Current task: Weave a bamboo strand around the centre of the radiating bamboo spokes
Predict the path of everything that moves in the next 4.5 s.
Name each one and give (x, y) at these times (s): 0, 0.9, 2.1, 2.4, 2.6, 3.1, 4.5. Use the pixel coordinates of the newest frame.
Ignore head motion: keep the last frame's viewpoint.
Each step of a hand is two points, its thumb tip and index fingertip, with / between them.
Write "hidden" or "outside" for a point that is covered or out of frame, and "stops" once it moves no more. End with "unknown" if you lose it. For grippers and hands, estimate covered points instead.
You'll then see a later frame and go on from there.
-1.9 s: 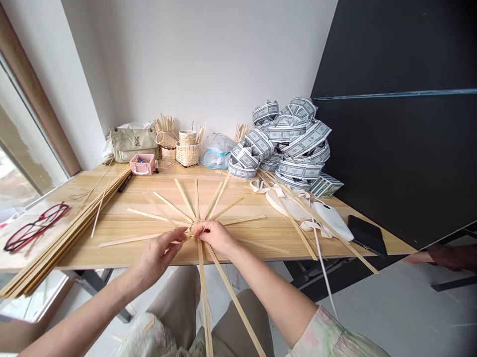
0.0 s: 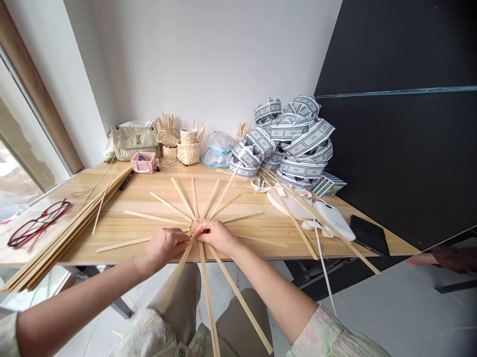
thin bamboo weaving strand: (191, 236) (194, 230) (199, 218) (197, 218) (198, 218) (199, 223) (199, 225)
left hand: (187, 241)/(186, 251) (190, 237)/(189, 243) (190, 227)/(196, 231) (193, 225)/(194, 230) (192, 224)/(194, 231) (192, 228)/(196, 232) (194, 230)/(200, 229)
right hand: (196, 238)/(194, 239) (196, 238)/(195, 237) (202, 230)/(197, 230) (204, 230)/(202, 229) (205, 229)/(203, 229) (208, 230)/(205, 230) (206, 227)/(201, 228)

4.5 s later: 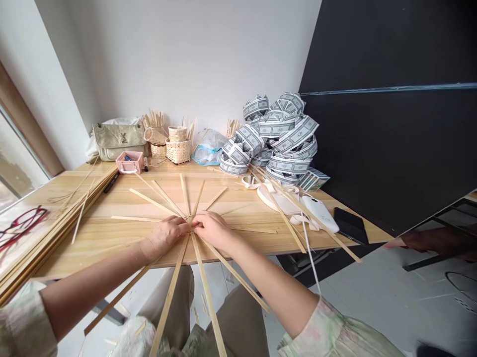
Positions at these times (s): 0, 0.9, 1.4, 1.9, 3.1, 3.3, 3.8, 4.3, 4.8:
thin bamboo weaving strand: (189, 226) (191, 227) (188, 230) (186, 233) (179, 250) (178, 255) (179, 251) (183, 241) (181, 241)
right hand: (196, 228)/(192, 229) (198, 233)/(194, 232) (196, 233)/(192, 234) (190, 240)/(187, 241) (192, 239)/(190, 242) stops

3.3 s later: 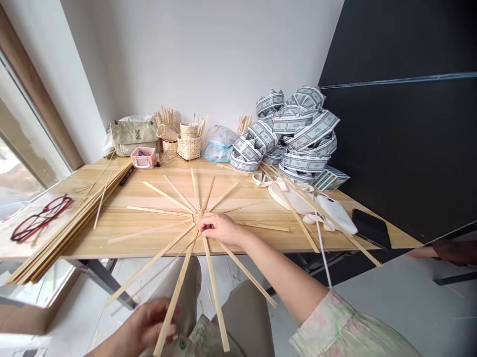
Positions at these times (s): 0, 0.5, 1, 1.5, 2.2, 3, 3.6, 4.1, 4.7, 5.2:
thin bamboo weaving strand: (188, 246) (189, 242) (193, 233) (191, 233) (191, 233) (193, 229) (188, 236) (185, 233) (188, 227) (195, 218)
left hand: (175, 327)/(178, 325) (163, 258)/(180, 259) (145, 229)/(169, 240) (130, 239)/(147, 252) (126, 260)/(152, 250) unknown
right hand: (204, 233)/(201, 236) (205, 233)/(202, 236) (205, 232)/(201, 236) (205, 231)/(201, 234) (205, 231)/(201, 235) (201, 233)/(199, 234) (197, 235)/(190, 233) (196, 234)/(190, 232) (196, 233)/(189, 232) (200, 232)/(193, 233)

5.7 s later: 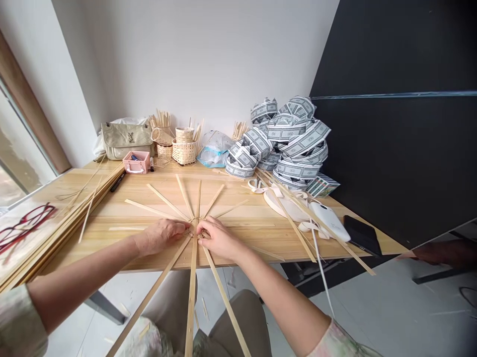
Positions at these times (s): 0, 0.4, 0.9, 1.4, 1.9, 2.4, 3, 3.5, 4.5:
left hand: (181, 233)/(184, 239) (185, 234)/(187, 235) (185, 232)/(190, 237) (185, 233)/(193, 230) (188, 235)/(189, 238) (190, 232)/(191, 237) (189, 234)/(191, 241) (188, 235)/(189, 243) (184, 225)/(188, 234)
right hand: (202, 239)/(198, 236) (206, 236)/(200, 236) (207, 234)/(204, 235) (205, 232)/(201, 233) (204, 237)/(201, 231) (204, 236)/(200, 235) (204, 235)/(199, 233) (205, 235)/(199, 229) (200, 226)/(197, 225)

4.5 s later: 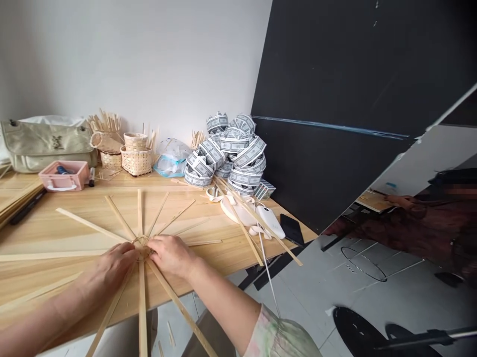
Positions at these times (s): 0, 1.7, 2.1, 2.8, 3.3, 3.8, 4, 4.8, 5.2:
thin bamboo weaving strand: (142, 251) (125, 272) (119, 269) (125, 265) (133, 258) (134, 253) (134, 254) (130, 262) (131, 265)
right hand: (150, 253)/(147, 252) (132, 267)/(134, 263) (130, 281)/(133, 276) (136, 266)/(139, 262) (133, 262)/(136, 259) (144, 264)/(141, 254) (148, 263)/(142, 255) (134, 257)/(137, 259) (135, 257)/(137, 258)

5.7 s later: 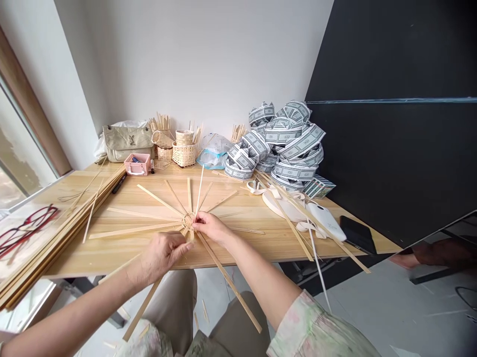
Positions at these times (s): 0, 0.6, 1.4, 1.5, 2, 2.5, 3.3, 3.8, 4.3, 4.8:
left hand: (192, 242)/(180, 258) (188, 228)/(186, 229) (187, 221)/(188, 226) (186, 221)/(187, 226) (186, 221)/(187, 224) (186, 222)/(189, 225) (148, 253)/(163, 246) (156, 264)/(153, 281) (151, 218)/(169, 230) (157, 250)/(162, 246)
right hand: (191, 226)/(192, 225) (189, 227)/(191, 227) (200, 232)/(195, 228) (203, 233)/(196, 229) (203, 228)/(200, 229) (204, 228)/(200, 228) (190, 226)/(189, 225) (189, 231)/(189, 230) (188, 240)/(188, 239) (188, 237)/(185, 236)

